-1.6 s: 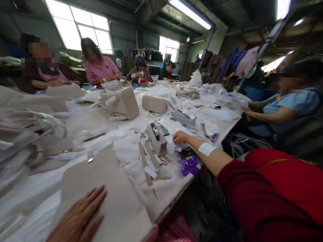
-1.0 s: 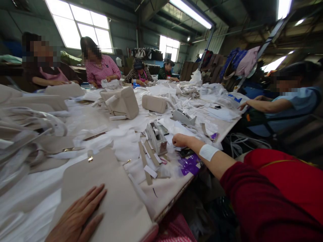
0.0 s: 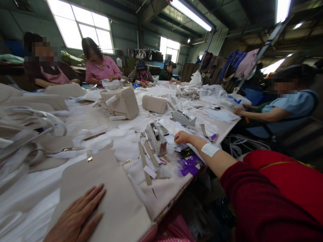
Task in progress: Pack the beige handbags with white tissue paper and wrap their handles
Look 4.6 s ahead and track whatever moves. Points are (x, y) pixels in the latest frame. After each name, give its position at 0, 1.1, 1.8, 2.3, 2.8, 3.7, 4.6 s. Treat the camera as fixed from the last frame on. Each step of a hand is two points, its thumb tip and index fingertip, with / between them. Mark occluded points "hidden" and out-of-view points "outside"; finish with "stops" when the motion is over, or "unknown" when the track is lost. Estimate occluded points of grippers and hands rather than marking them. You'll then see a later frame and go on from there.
white tissue sheet: (177, 133) (176, 134) (175, 137) (175, 139) (194, 139) (71, 201) (64, 214)
right hand: (174, 143)/(176, 142) (174, 145)/(175, 143) (174, 139)/(174, 136) (174, 138)/(174, 136) (179, 125)/(182, 127) (107, 216)/(100, 226) outside/(79, 211)

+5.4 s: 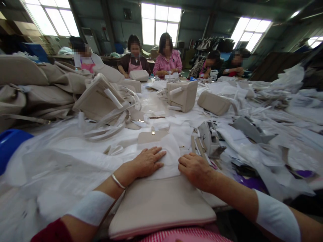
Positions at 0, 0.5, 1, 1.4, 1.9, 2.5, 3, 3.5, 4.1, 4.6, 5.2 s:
beige handbag with gold clasp: (160, 195) (160, 195) (160, 195) (160, 195) (160, 195) (160, 195) (160, 195) (159, 188) (160, 192) stops
white tissue sheet: (166, 160) (166, 159) (167, 159) (158, 167) (152, 167) (166, 166) (161, 167) (165, 166) (169, 170) (170, 169) (169, 173)
left hand: (163, 165)/(166, 152) (163, 164)/(166, 152) (163, 165)/(166, 153) (163, 174)/(167, 160) (148, 165)/(148, 155) (165, 176)/(167, 158) (165, 178)/(168, 160) stops
right hand: (182, 169)/(183, 172) (173, 151)/(175, 143) (182, 150)/(178, 144) (155, 168)/(153, 151) (155, 171)/(156, 153) (170, 166)/(172, 151) (164, 166)/(162, 152) (152, 141)/(154, 134) (152, 144)/(154, 147) (156, 135)/(161, 143) (157, 148)/(164, 156)

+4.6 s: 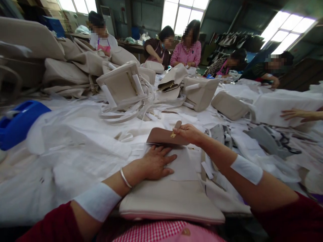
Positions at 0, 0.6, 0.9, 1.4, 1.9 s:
beige handbag with gold clasp: (171, 187) (169, 186) (169, 188) (166, 190) (166, 192)
white tissue sheet: (179, 166) (178, 169) (169, 170) (161, 173) (156, 174)
left hand: (174, 173)/(178, 157) (172, 173)/(177, 156) (157, 170)/(163, 160) (148, 167)/(143, 155) (145, 170)/(144, 155)
right hand: (171, 130)/(173, 138) (170, 143)/(175, 152) (172, 153)/(171, 158) (170, 160)/(171, 169) (168, 171)/(165, 166)

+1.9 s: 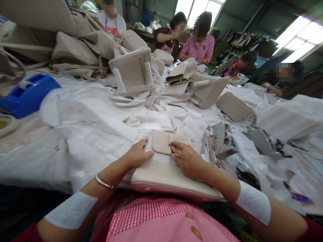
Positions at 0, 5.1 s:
beige handbag with gold clasp: (171, 169) (187, 131)
left hand: (151, 151)/(150, 139) (148, 116)/(150, 120)
right hand: (172, 155)/(169, 150) (216, 131)/(223, 134)

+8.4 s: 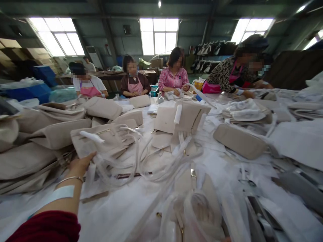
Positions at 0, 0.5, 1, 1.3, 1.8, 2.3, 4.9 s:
beige handbag with gold clasp: (191, 215) (191, 215) outside outside outside outside hidden

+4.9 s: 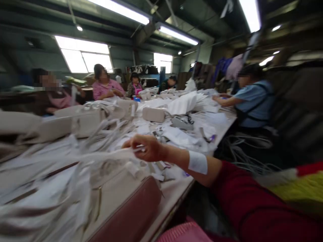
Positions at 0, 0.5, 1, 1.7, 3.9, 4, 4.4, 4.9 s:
beige handbag with gold clasp: (121, 205) (121, 205) (116, 220) (99, 241) (120, 229) (125, 223) (125, 223) (129, 241)
white tissue sheet: (108, 156) (82, 193) (99, 176) (101, 192) (113, 196) (114, 196) (113, 196) (120, 214)
right hand: (138, 155)/(137, 151) (125, 176)/(110, 176) (114, 167)/(116, 167) (122, 173)/(122, 171) unknown

